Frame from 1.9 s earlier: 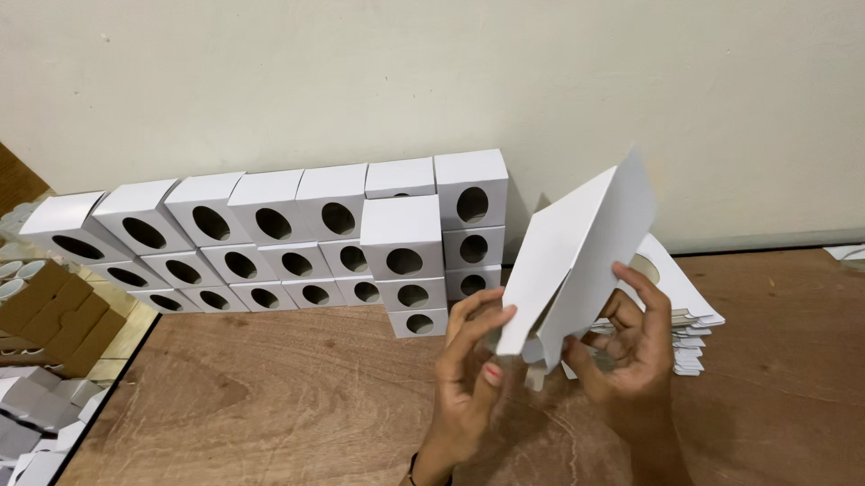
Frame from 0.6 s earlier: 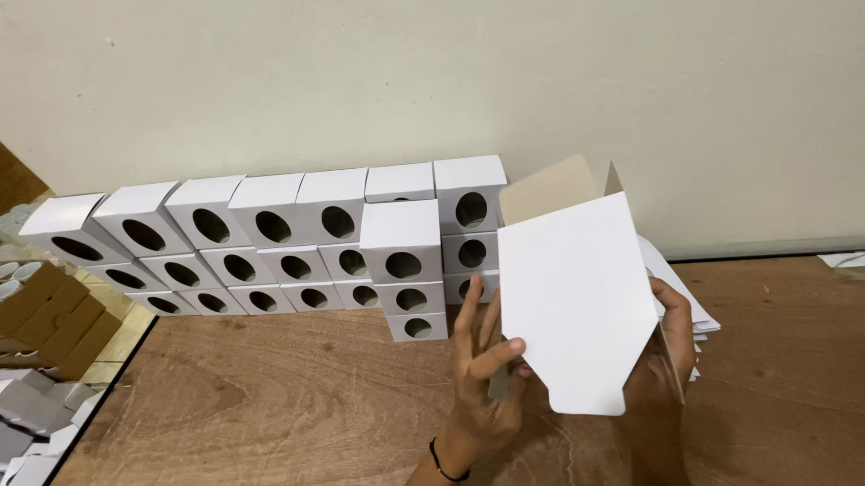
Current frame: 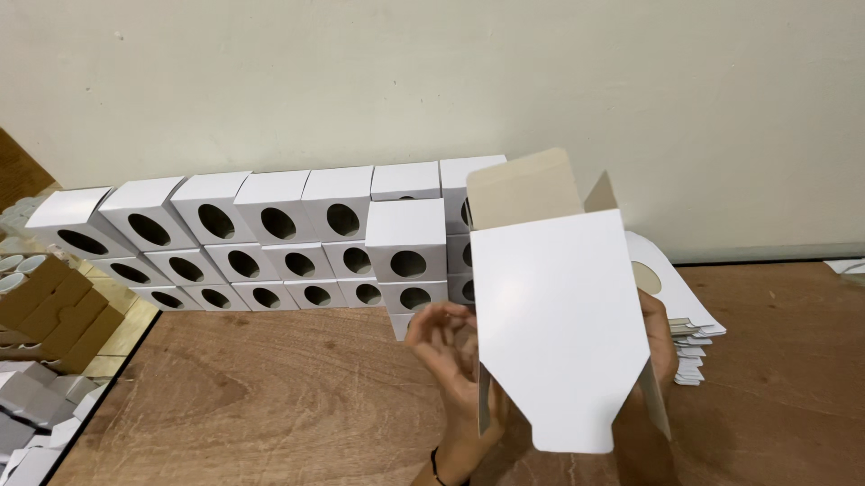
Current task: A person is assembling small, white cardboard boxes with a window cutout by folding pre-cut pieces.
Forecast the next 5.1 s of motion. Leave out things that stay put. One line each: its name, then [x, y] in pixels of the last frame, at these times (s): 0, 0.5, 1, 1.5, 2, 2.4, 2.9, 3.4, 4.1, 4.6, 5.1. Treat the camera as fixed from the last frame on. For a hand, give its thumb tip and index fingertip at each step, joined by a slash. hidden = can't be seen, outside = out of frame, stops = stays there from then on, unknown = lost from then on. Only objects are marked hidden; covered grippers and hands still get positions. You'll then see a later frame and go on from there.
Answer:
white cardboard box with window cutout: [561, 308] [569, 319] [545, 323] [520, 308] [515, 307] [495, 318] [534, 358] [548, 345] [552, 327] [576, 328] [540, 327]
left hand: [495, 348]/[441, 320] [501, 361]/[510, 389] [493, 369]/[498, 389] [482, 375]/[480, 394] [497, 365]/[433, 286] [462, 355]/[445, 298] [509, 402]/[488, 318] [514, 393]/[495, 320] [532, 370]/[464, 364] [500, 411]/[534, 331] [511, 366]/[498, 333]
right hand: [617, 330]/[618, 300] [614, 335]/[605, 331] [603, 358]/[606, 358] [583, 384]/[589, 391] [566, 392]/[564, 415] [549, 374]/[567, 323] [593, 418]/[595, 335] [573, 377]/[600, 286] [590, 373]/[601, 320] [621, 348]/[639, 305] [597, 369]/[608, 290]

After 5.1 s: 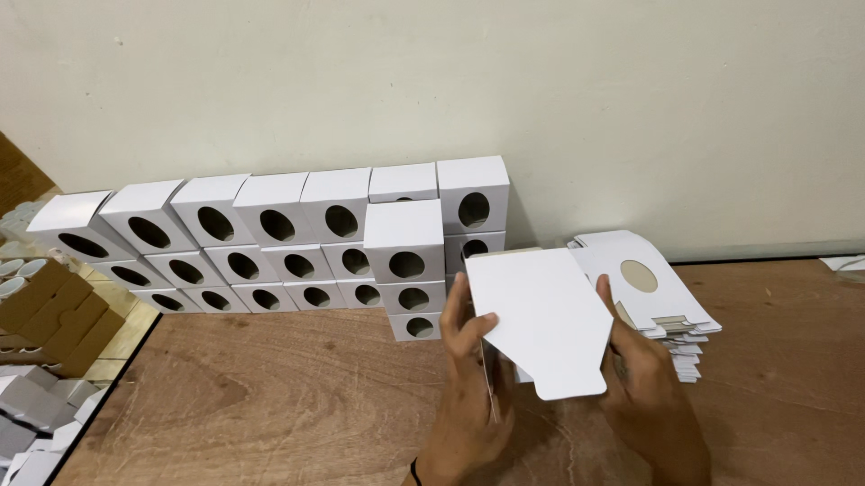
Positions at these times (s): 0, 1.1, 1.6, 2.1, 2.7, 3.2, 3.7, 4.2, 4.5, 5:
white cardboard box with window cutout: [538, 321] [528, 315] [557, 357] [566, 358] [564, 359] [557, 356] [568, 356] [584, 351] [567, 354] [551, 362]
left hand: [510, 359]/[497, 325] [515, 367]/[468, 303] [528, 439]/[512, 309] [513, 381]/[520, 323] [514, 353]/[520, 312] [504, 344]/[508, 321] [515, 352]/[513, 333] [530, 353]/[523, 335] [516, 350]/[513, 339] [508, 352]/[503, 343]
right hand: [595, 362]/[605, 285] [613, 359]/[621, 382] [609, 399]/[570, 345] [632, 367]/[581, 353] [600, 365]/[581, 355] [596, 367]/[566, 365] [623, 365]/[589, 362] [635, 356]/[616, 356] [637, 378]/[598, 362] [591, 386]/[566, 371]

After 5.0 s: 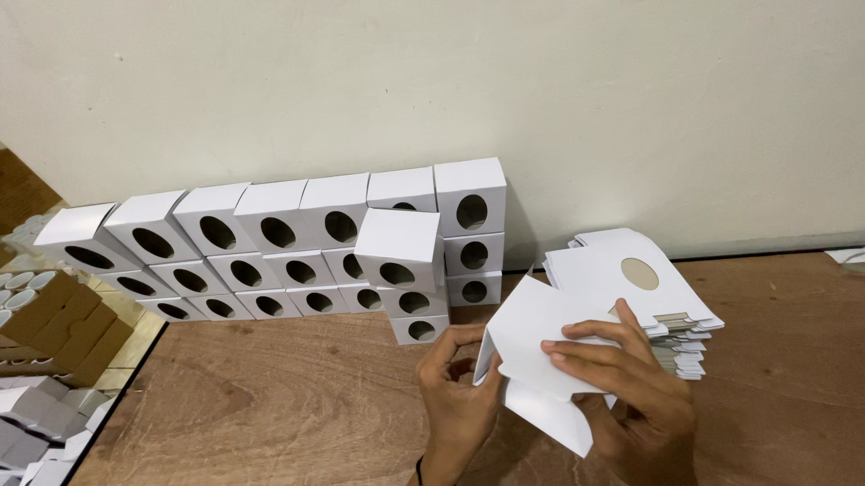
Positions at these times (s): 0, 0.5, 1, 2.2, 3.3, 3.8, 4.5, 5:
white cardboard box with window cutout: [545, 362] [563, 357] [546, 369] [549, 364] [540, 371] [541, 358] [518, 352] [512, 350]
left hand: [503, 353]/[498, 344] [550, 429]/[542, 355] [530, 406]/[544, 374] [519, 409]/[545, 357] [516, 414]/[537, 378] [502, 390]/[472, 349] [501, 380]/[468, 328] [515, 398]/[487, 361]
right hand: [585, 385]/[558, 371] [601, 360]/[588, 351] [560, 367]/[551, 350] [579, 367]/[553, 331] [567, 376]/[542, 345] [565, 369]/[568, 318] [554, 427]/[571, 332] [545, 397]/[555, 359]

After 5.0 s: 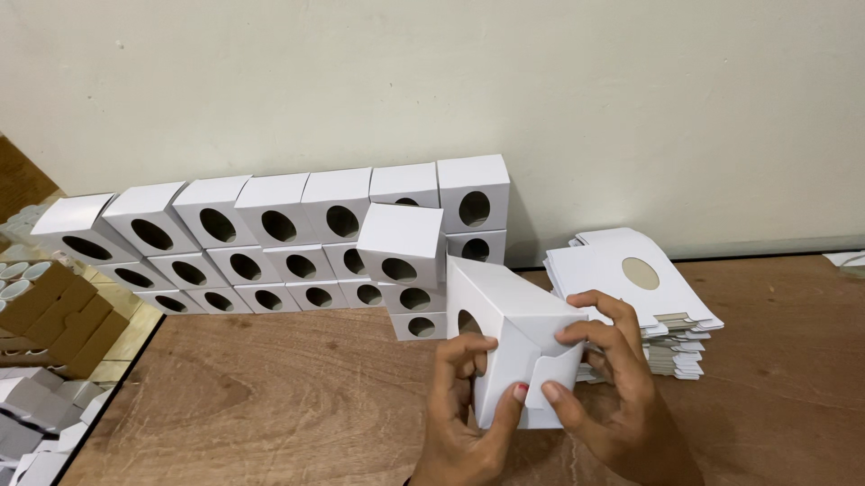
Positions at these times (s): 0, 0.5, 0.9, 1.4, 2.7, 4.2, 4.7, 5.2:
white cardboard box with window cutout: [518, 347] [510, 339] [514, 347] [518, 348] [517, 361] [494, 343] [498, 348] [517, 357]
left hand: [521, 395]/[493, 357] [500, 377]/[472, 345] [504, 377]/[493, 348] [509, 398]/[492, 362] [532, 387]/[495, 318] [504, 371]/[458, 306] [507, 389]/[462, 314] [530, 403]/[489, 326]
right hand: [550, 395]/[560, 357] [548, 396]/[546, 372] [545, 379]/[541, 355] [562, 389]/[547, 311] [558, 361]/[531, 332] [505, 436]/[527, 312] [517, 434]/[526, 308] [579, 376]/[539, 315]

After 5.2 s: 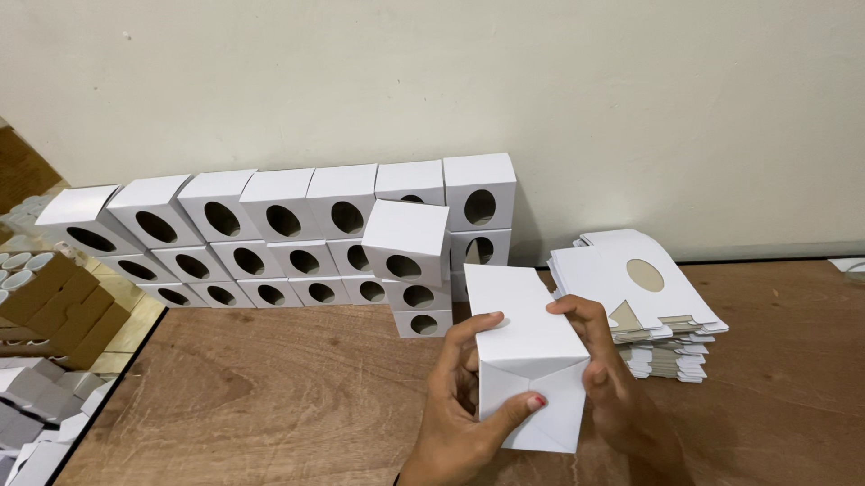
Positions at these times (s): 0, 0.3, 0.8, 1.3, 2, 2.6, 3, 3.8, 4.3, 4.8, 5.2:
white cardboard box with window cutout: [527, 358] [514, 353] [529, 359] [514, 335] [537, 344] [560, 356] [549, 372] [558, 398] [542, 411] [548, 417] [542, 422]
left hand: [541, 404]/[500, 325] [525, 398]/[486, 319] [541, 411]/[500, 325] [495, 363]/[464, 300] [530, 408]/[488, 314] [523, 420]/[493, 305] [528, 417]/[519, 371] [505, 435]/[519, 421] [461, 431]/[472, 462] [462, 415]/[487, 459] [463, 437]/[472, 476]
right hand: [592, 378]/[549, 316] [534, 441]/[545, 315] [612, 389]/[555, 318] [544, 422]/[580, 284] [542, 446]/[559, 340] [588, 377]/[589, 328] [609, 397]/[581, 372] [660, 381]/[604, 425] [667, 436]/[611, 451] [660, 419]/[646, 457] [643, 404]/[619, 455]

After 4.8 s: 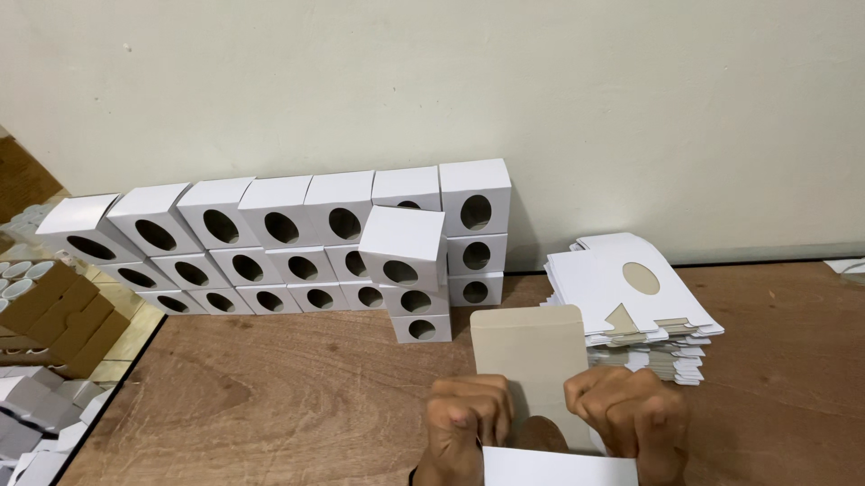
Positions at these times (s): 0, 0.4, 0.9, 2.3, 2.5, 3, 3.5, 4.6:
white cardboard box with window cutout: [543, 418] [537, 423] [543, 424] [550, 423] [538, 419] [545, 421] [548, 421] [549, 399]
left hand: [458, 417]/[484, 462] [458, 439]/[469, 479] [475, 414]/[493, 466] [457, 423]/[485, 453] [426, 448]/[472, 459] [456, 456]/[491, 467] [476, 469]/[515, 480] [467, 465]/[515, 402]
right hand: [653, 418]/[641, 457] [635, 404]/[614, 456] [670, 435]/[664, 477] [734, 400]/[629, 435] [706, 391]/[604, 424] [703, 379]/[611, 418] [714, 405]/[623, 432] [627, 392]/[587, 435]

